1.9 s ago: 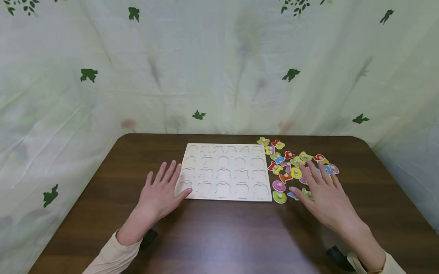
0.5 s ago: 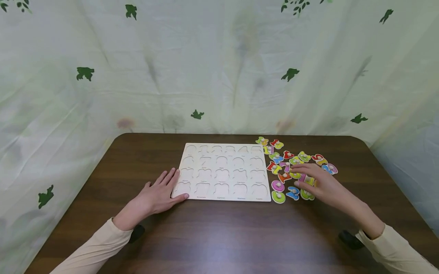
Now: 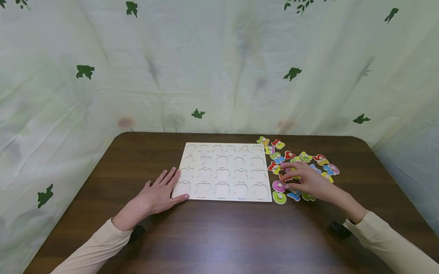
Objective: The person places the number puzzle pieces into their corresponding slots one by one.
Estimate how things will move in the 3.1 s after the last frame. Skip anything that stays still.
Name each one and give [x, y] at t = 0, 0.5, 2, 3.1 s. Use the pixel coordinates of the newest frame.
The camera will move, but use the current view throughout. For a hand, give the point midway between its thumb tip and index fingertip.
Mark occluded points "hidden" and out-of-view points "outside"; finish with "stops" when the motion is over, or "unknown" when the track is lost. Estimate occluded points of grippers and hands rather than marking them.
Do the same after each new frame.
pink number 0 piece: [279, 186] [278, 186] [222, 150] [190, 149]
right hand: [276, 186] [273, 186] [217, 150] [185, 149]

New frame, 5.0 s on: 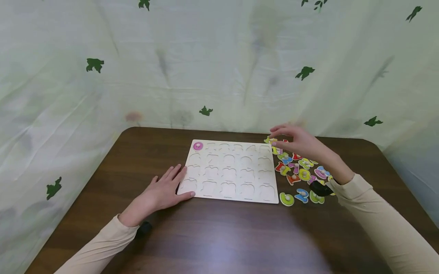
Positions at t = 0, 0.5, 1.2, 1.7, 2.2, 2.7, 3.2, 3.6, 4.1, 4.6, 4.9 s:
orange number 1 piece: [293, 180] [293, 180] [293, 180] [292, 180] [289, 178] [267, 166] [242, 150] [221, 146] [210, 147] stops
right hand: [264, 143] [295, 150] [292, 175] [287, 178] [282, 177] [261, 166] [236, 149] [215, 144] [204, 147] [210, 142] [223, 139]

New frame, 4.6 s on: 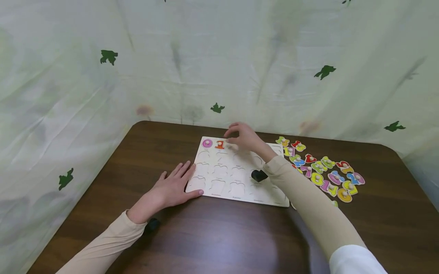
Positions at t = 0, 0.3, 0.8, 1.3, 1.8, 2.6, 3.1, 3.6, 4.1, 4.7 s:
blue number 2 piece: [315, 201] [315, 201] [315, 201] [315, 201] [315, 201] [314, 195] [278, 167] [249, 147] [234, 146] [234, 146]
right hand: [220, 140] [233, 138] [260, 138] [288, 161] [307, 190] [306, 194] [272, 168] [242, 146] [230, 145] [235, 141]

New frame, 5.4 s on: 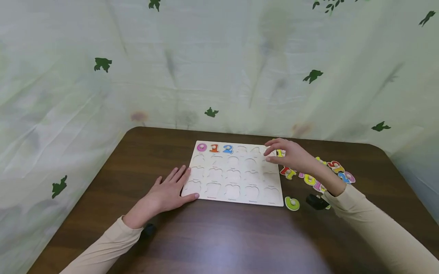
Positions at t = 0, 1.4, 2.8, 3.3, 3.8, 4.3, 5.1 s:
green number 3 piece: hidden [322, 202] [276, 166] [251, 149] [242, 149] stops
right hand: [259, 159] [319, 203] [270, 165] [245, 148] [235, 149] [243, 144] [288, 150]

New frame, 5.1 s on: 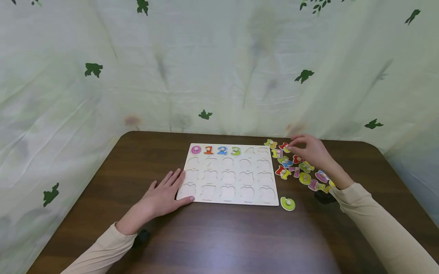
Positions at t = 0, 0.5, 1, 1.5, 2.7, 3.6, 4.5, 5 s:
red number 4 piece: [298, 159] [297, 159] [299, 159] [290, 154] [250, 151] stops
right hand: [282, 150] [291, 160] [293, 160] [285, 154] [244, 151] [249, 150] [301, 165] [326, 181]

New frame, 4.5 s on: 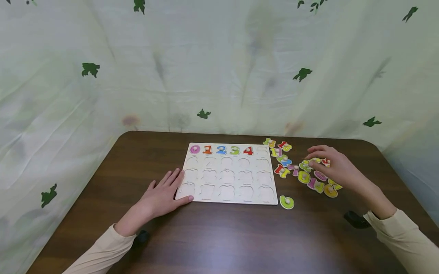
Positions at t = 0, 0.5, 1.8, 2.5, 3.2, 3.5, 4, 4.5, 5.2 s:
yellow number 5 piece: [335, 184] [335, 183] [286, 158] [262, 151] stops
green number 6 piece: [287, 202] [287, 202] [287, 202] [287, 202] [287, 202] [287, 202] [287, 202] [287, 200] [239, 170]
right hand: [300, 164] [325, 179] [281, 159] [256, 151] [266, 152] [277, 166] [283, 199] [280, 201] [233, 171]

